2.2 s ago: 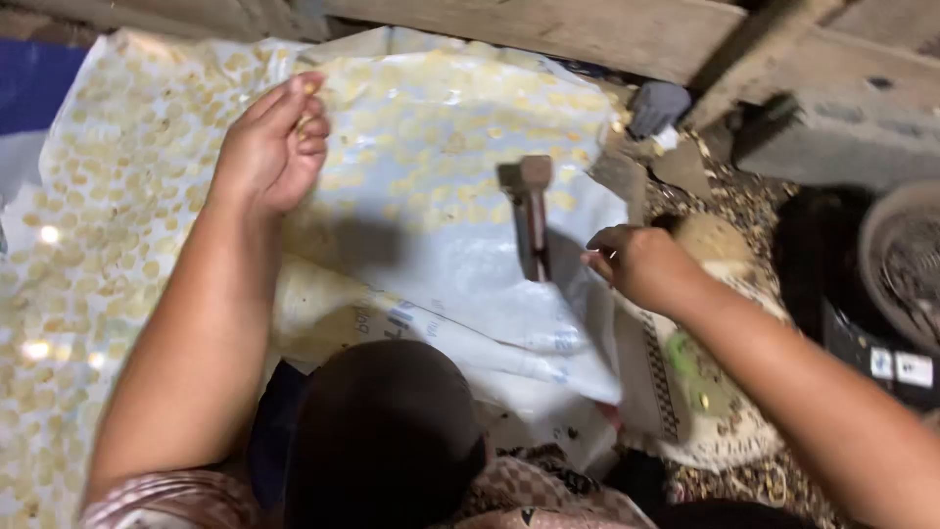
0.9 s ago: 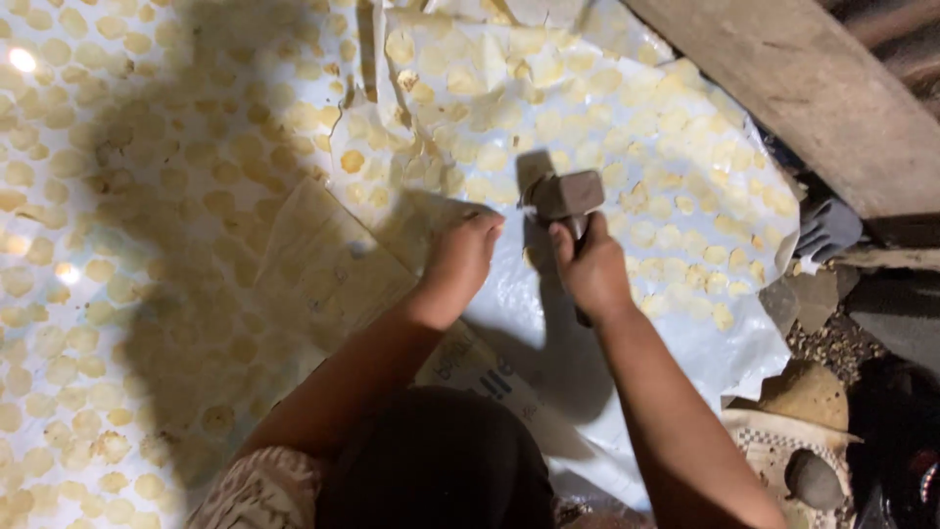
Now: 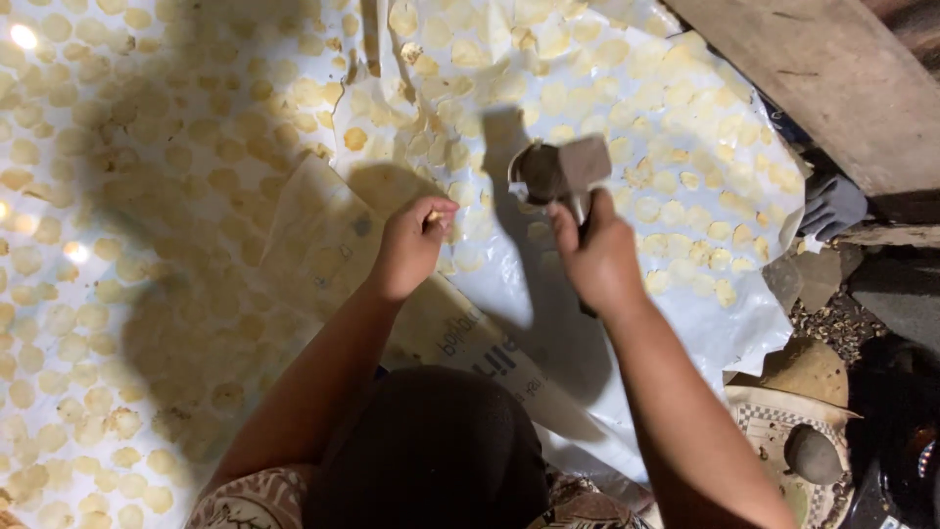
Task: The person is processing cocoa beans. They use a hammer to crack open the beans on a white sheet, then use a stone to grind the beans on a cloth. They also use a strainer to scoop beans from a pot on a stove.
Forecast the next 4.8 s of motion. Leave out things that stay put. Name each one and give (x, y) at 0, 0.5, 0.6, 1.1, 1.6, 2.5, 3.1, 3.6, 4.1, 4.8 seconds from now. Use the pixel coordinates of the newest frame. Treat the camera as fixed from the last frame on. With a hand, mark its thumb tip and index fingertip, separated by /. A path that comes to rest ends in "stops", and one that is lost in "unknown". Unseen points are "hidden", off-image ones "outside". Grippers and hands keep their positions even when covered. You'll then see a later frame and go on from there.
metal hammer with brown handle: (573, 188) (538, 215) (544, 208) (531, 236) (665, 381) (697, 359) (704, 367) (641, 358) (654, 391) (654, 391)
round grey stone: (812, 454) (812, 454) (812, 454) (812, 454) (812, 454) (812, 454) (812, 454) (812, 454) (812, 454) (725, 501)
white plastic sheet with flattened chips: (617, 220) (617, 220) (617, 220) (617, 220) (617, 220) (617, 220) (570, 255) (579, 228) (667, 262) (667, 262)
left hand: (441, 218)/(454, 207) (469, 242)/(486, 232) (481, 238)/(492, 230) (423, 211)/(434, 195) (505, 218)/(514, 207) (645, 289)/(656, 282) (539, 246)/(536, 185) (538, 183)/(533, 124) (482, 286)/(497, 218) (698, 478)/(721, 453)
right hand: (550, 212)/(578, 211) (524, 239)/(551, 240) (531, 227)/(555, 235) (519, 262)/(545, 260) (634, 386)/(651, 401) (660, 367)/(674, 382) (662, 369)/(677, 382) (604, 382)/(619, 380) outside (708, 515)/(732, 493)

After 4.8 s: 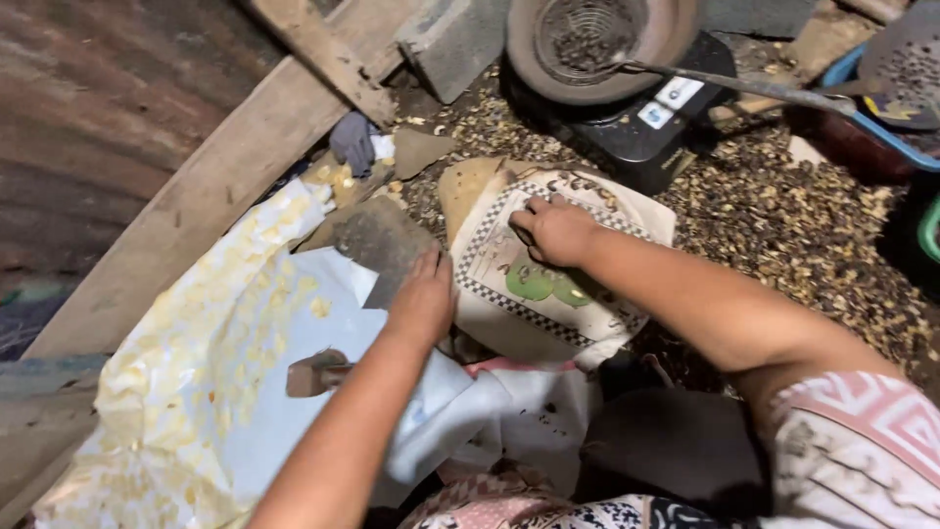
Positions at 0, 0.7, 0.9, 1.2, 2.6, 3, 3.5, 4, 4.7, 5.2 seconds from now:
round grey stone: (529, 228) (669, 124) (618, 167) (524, 290) (530, 301) stops
apple-print cloth: (555, 276) (581, 232) (568, 243) (513, 274) (527, 283) stops
wire strainer with long handle: (587, 32) (587, 32) (587, 32) (587, 32) (649, 1) outside outside outside outside outside
perforated skimmer with wooden handle: (903, 71) (903, 71) (903, 71) (903, 71) (903, 71) (903, 71) (909, 62) outside (599, 20) (574, 22)
left hand: (455, 290)/(446, 256) (565, 219)/(558, 179) (517, 238)/(513, 189) (430, 292)/(406, 261) (562, 189)/(572, 187) (544, 183)/(559, 176) (493, 183)/(513, 167) (460, 201)/(482, 186) (446, 193)/(471, 180) (442, 188)/(468, 177)
right hand: (535, 252)/(520, 220) (656, 153)/(674, 78) (618, 200)/(619, 131) (539, 301)/(509, 283) (655, 168)/(661, 171) (713, 147)/(680, 157) (743, 170)/(764, 167) (671, 116)/(664, 80) (653, 112)/(645, 84) (618, 124)/(614, 104)

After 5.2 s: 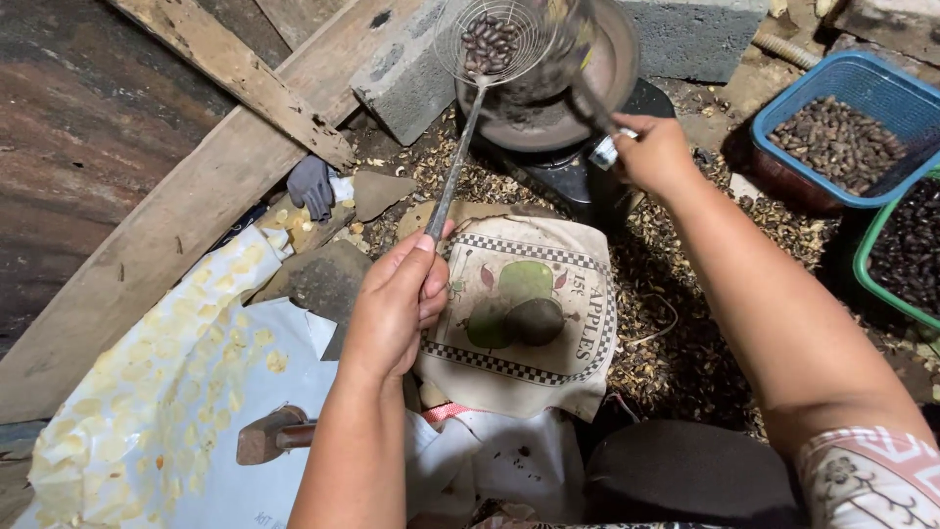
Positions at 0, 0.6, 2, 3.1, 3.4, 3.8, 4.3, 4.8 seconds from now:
round grey stone: (535, 320) (535, 320) (564, 311) (560, 320) (560, 320) (543, 303) (577, 255) (551, 274)
wire strainer with long handle: (493, 37) (499, 37) (531, 72) (592, 150) stops
perforated skimmer with wooden handle: (555, 51) (553, 27) (704, 143) stops
left hand: (423, 240)/(451, 223) (424, 242)/(452, 226) (573, 327)/(564, 285) (459, 247)/(463, 233) (455, 204)/(489, 197) (519, 260)/(521, 256) (541, 326)/(516, 280) (531, 297)/(521, 287)
right hand: (610, 146)/(606, 124) (650, 132)/(649, 103) (629, 186)/(623, 168) (544, 88)/(540, 78) (529, 90)/(524, 82) (559, 336)/(529, 306) (566, 270)/(577, 236) (557, 290)/(553, 255)

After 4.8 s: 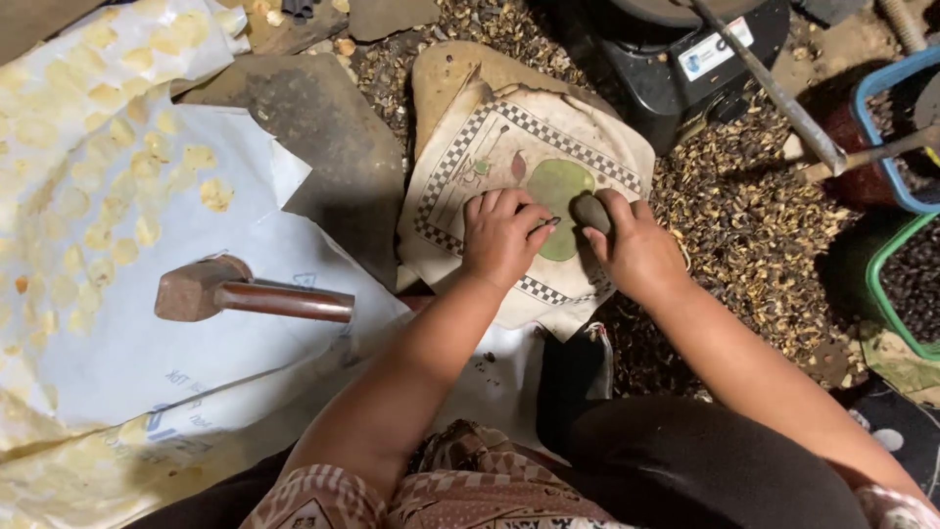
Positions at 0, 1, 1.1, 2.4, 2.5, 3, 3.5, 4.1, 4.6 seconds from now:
round grey stone: (592, 213) (555, 200) (540, 202) (531, 203) (542, 196) (541, 183) (533, 196) (524, 184) (482, 200)
left hand: (551, 229)/(547, 215) (524, 221)/(522, 196) (518, 215)/(518, 203) (507, 204)/(506, 191) (519, 204)/(511, 192) (503, 214)/(503, 197) (512, 219)/(506, 203) (480, 215)/(487, 191) (488, 237)/(458, 195)
right hand: (592, 234)/(601, 194) (549, 223)/(558, 184) (543, 223)/(545, 182) (536, 219)/(534, 176) (543, 217)/(554, 184) (543, 198)/(551, 164) (542, 220)/(543, 177) (529, 200)/(535, 168) (492, 224)/(487, 188)

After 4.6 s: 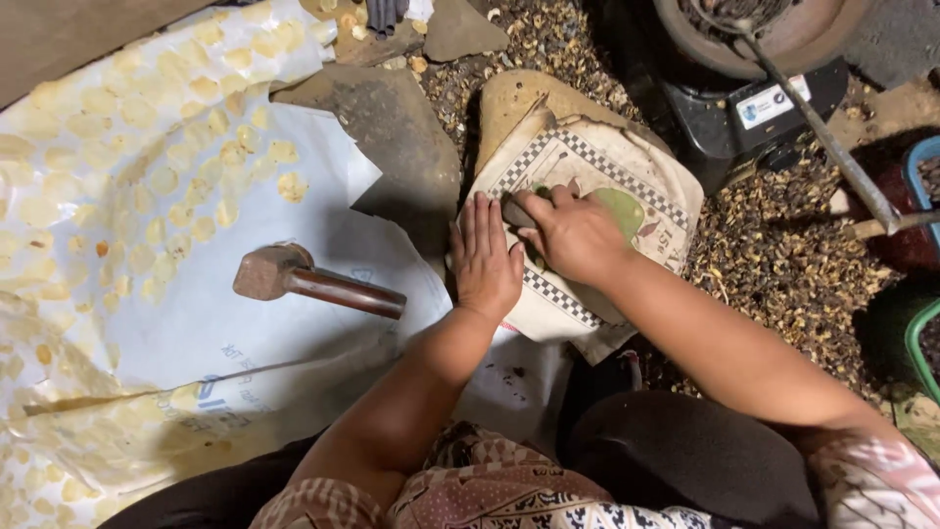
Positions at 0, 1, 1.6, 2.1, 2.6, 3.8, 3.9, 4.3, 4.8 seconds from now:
round grey stone: (519, 210) (640, 183) stops
left hand: (521, 245)/(496, 204) (523, 235)/(524, 219) (504, 277)/(503, 281) (565, 296)/(558, 275) (531, 274)/(536, 276) (542, 270)/(550, 266) (534, 265)/(542, 251) (506, 254)/(522, 248) (533, 252)/(542, 246)
right hand: (527, 232)/(525, 198) (586, 240)/(591, 236) (568, 261)/(571, 253) (562, 278)/(558, 298) (618, 238)/(619, 254) (618, 247)/(627, 256) (599, 260)/(606, 266) (547, 246)/(556, 238) (566, 260)/(565, 256)

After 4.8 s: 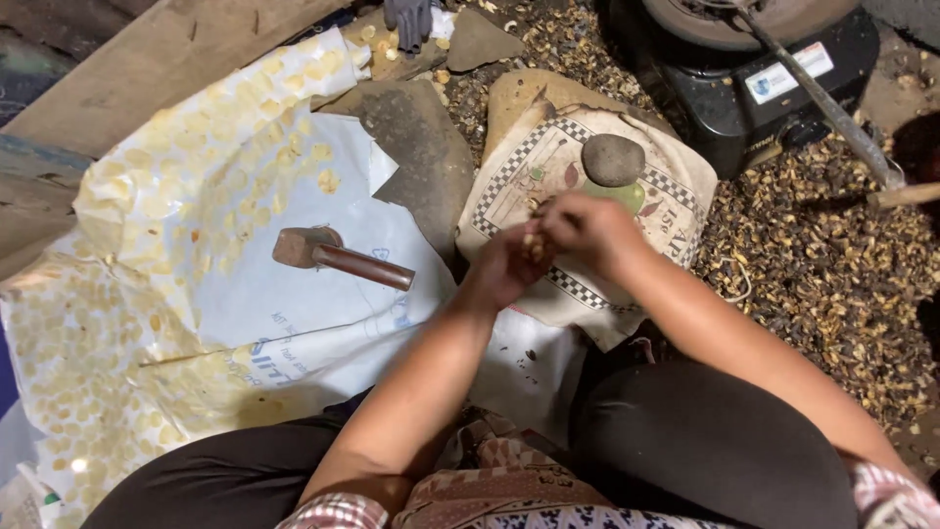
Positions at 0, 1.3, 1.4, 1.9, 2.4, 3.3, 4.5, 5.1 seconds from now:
metal hammer with brown handle: (331, 254) (212, 147) (150, 142) (304, 154) (216, 158) (291, 183) (276, 216) (277, 229)
left hand: (530, 227)/(540, 222) (323, 193)/(316, 197) (332, 195)/(323, 194) (305, 222)/(294, 212) (333, 212)/(321, 210) (319, 230)/(304, 222) (285, 258)/(277, 245) (279, 264)/(260, 251)
right hand: (545, 223)/(545, 221) (256, 171)/(274, 180) (225, 170)/(220, 169) (326, 176)/(350, 156) (268, 183)/(279, 192) (328, 213)/(347, 210) (298, 234)/(321, 210) (307, 244)/(319, 219)

